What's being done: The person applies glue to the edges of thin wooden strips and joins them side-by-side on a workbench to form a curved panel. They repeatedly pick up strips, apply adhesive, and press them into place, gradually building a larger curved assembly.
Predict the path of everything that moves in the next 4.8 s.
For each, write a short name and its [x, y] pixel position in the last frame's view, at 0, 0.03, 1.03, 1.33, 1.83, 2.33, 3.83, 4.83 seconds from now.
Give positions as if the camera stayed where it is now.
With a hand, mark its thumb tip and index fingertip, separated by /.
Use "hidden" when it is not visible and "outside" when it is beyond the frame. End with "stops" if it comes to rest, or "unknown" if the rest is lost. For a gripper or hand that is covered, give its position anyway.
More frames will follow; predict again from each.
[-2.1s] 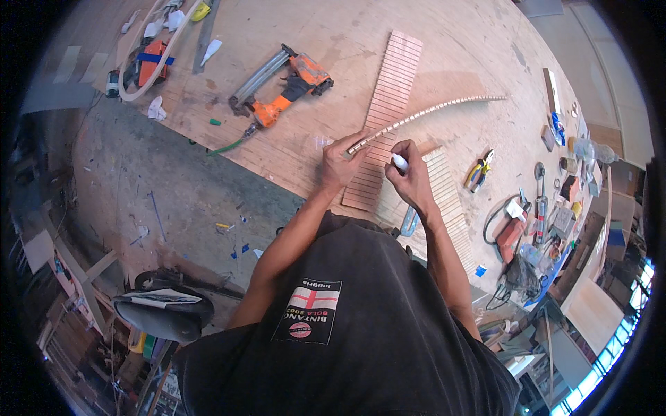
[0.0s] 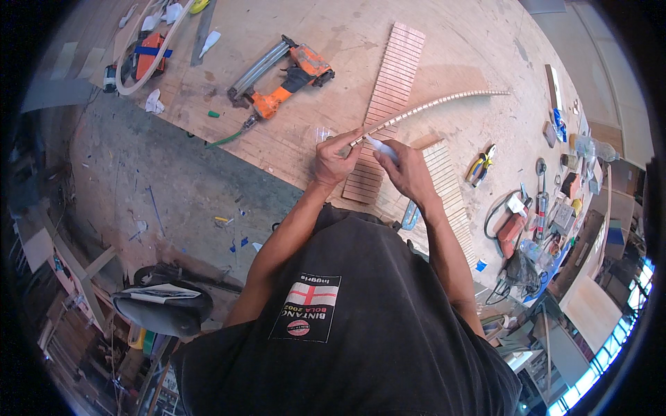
small white glue bottle: [384, 150] [385, 150] [384, 147] [399, 146] [413, 152] [403, 151] [390, 154] [383, 160]
right hand: [378, 154]/[384, 148] [379, 153]/[385, 147] [379, 152]/[385, 147] [392, 150]/[395, 143] [407, 154]/[405, 148] [395, 154]/[394, 148] [384, 160]/[385, 152] [377, 165]/[379, 157]

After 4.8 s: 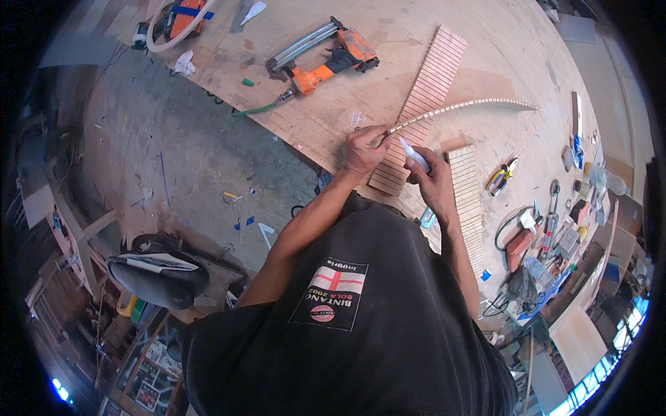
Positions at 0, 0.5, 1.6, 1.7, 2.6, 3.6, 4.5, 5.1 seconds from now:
small white glue bottle: [414, 156] [423, 154] [434, 173] [436, 176] [442, 269] [465, 278] [474, 293] [477, 291]
pinkish grooved wooden strip: [458, 106] [455, 99] [465, 107] [464, 106] [475, 141] [496, 142] stops
pale yellow grooved wooden strip: [467, 210] [467, 210] [467, 210] [467, 210] [467, 210] [460, 217] [470, 233] [460, 234]
left hand: [390, 136]/[388, 126] [393, 130]/[388, 125] [386, 119]/[383, 113] [385, 117]/[383, 111] [396, 177]/[387, 169] [448, 137]/[449, 110] [451, 167]/[457, 155] [431, 174]/[437, 162]
right hand: [408, 160]/[409, 153] [417, 157]/[417, 150] [426, 175]/[429, 171] [428, 180]/[433, 176] [442, 264]/[444, 265] [465, 269]/[464, 268] [472, 281]/[474, 279] [475, 279]/[476, 276]

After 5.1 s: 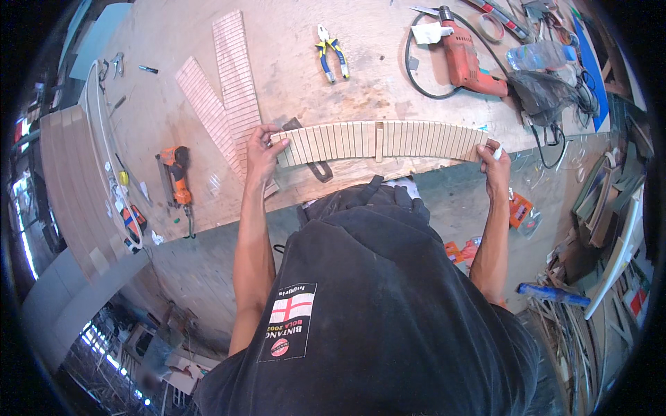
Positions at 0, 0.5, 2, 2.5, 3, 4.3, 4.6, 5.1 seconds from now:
small white glue bottle: [497, 154] [511, 151] [389, 141] [388, 138] [393, 130] [422, 133] stops
left hand: [289, 140]/[279, 129] [327, 147]/[314, 124] [364, 167]/[360, 127] [361, 151]/[352, 126] [377, 158]/[372, 118] [369, 159]/[372, 118] stops
right hand: [479, 146]/[482, 140] [494, 138]/[498, 136] [380, 142]/[379, 125] [379, 140]/[380, 124] [382, 139]/[382, 117] [416, 152]/[422, 114] stops

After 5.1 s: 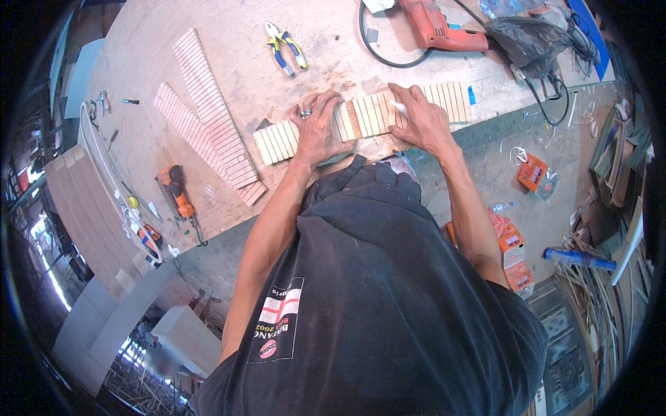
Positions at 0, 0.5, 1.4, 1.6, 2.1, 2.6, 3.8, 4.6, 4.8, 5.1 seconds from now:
small white glue bottle: [400, 107] [400, 108] [371, 112] [371, 112] [373, 113] [373, 112] [368, 108] [379, 131] [379, 132] [412, 103]
pale yellow grooved wooden strip: [356, 119] [356, 118] [358, 120] [358, 120] [358, 121] [358, 121] [357, 120] [358, 117] [357, 115] [361, 105]
left hand: [351, 145]/[341, 101] [352, 145]/[343, 102] [350, 143]/[344, 104] [350, 144]/[344, 104] [350, 146]/[344, 104] [351, 146]/[343, 104] [351, 143]/[343, 105] [352, 144]/[344, 104] [352, 143]/[345, 104] [357, 126]/[350, 99]
right hand: [396, 127]/[394, 86] [396, 128]/[394, 86] [371, 117]/[370, 107] [370, 116]/[369, 106] [372, 116]/[370, 106] [371, 116]/[370, 107] [366, 111]/[367, 101] [377, 134]/[375, 126] [380, 136]/[378, 127] [406, 107]/[403, 92]

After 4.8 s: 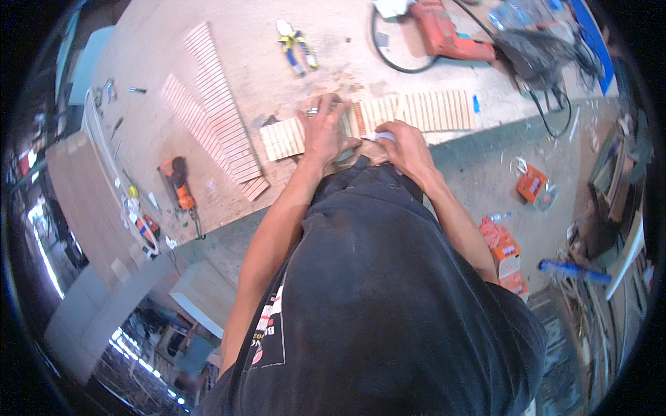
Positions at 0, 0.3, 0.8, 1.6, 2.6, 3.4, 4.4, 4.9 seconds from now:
small white glue bottle: [383, 136] [417, 109] [411, 56] [418, 79] [407, 94] [405, 92] [403, 87] [405, 86]
pale yellow grooved wooden strip: [362, 118] [367, 108] [362, 97] [366, 93] [367, 95] [370, 98] stops
left hand: [356, 145]/[351, 106] [361, 128]/[356, 102] [365, 87]/[365, 85] [367, 87]/[368, 85] [366, 92]/[365, 87] [366, 94]/[368, 90] [366, 100]/[366, 94] [369, 101]/[369, 91]
right hand: [383, 140]/[382, 131] [411, 113]/[409, 97] [413, 68]/[402, 54] [399, 94]/[408, 90] [383, 109]/[393, 98] [378, 102]/[388, 95] [379, 98]/[374, 86] [380, 94]/[375, 79]

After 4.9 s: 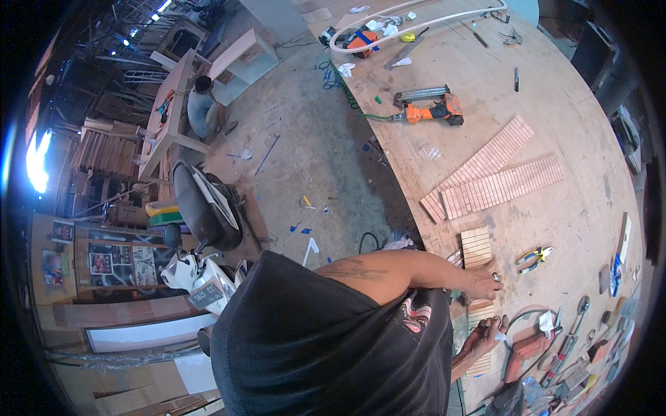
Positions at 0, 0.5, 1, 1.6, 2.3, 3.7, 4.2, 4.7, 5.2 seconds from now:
small white glue bottle: [501, 337] [502, 336] [501, 342] [500, 339] [502, 336] [496, 342] [491, 343] [457, 334] [466, 330]
left hand: [481, 299]/[488, 299] [474, 303]/[487, 299] [478, 302]/[488, 300] [484, 300]/[490, 298] [470, 306]/[487, 301] [486, 300]/[488, 298] [463, 303]/[488, 298] [461, 301]/[490, 295] [470, 295]/[490, 291]
right hand: [498, 321]/[505, 316] [500, 320]/[506, 314] [499, 324]/[506, 318] [498, 323]/[504, 316] [499, 320]/[505, 313] [494, 325]/[502, 320] [491, 331]/[494, 326] [455, 333]/[464, 324] [462, 329]/[468, 326]

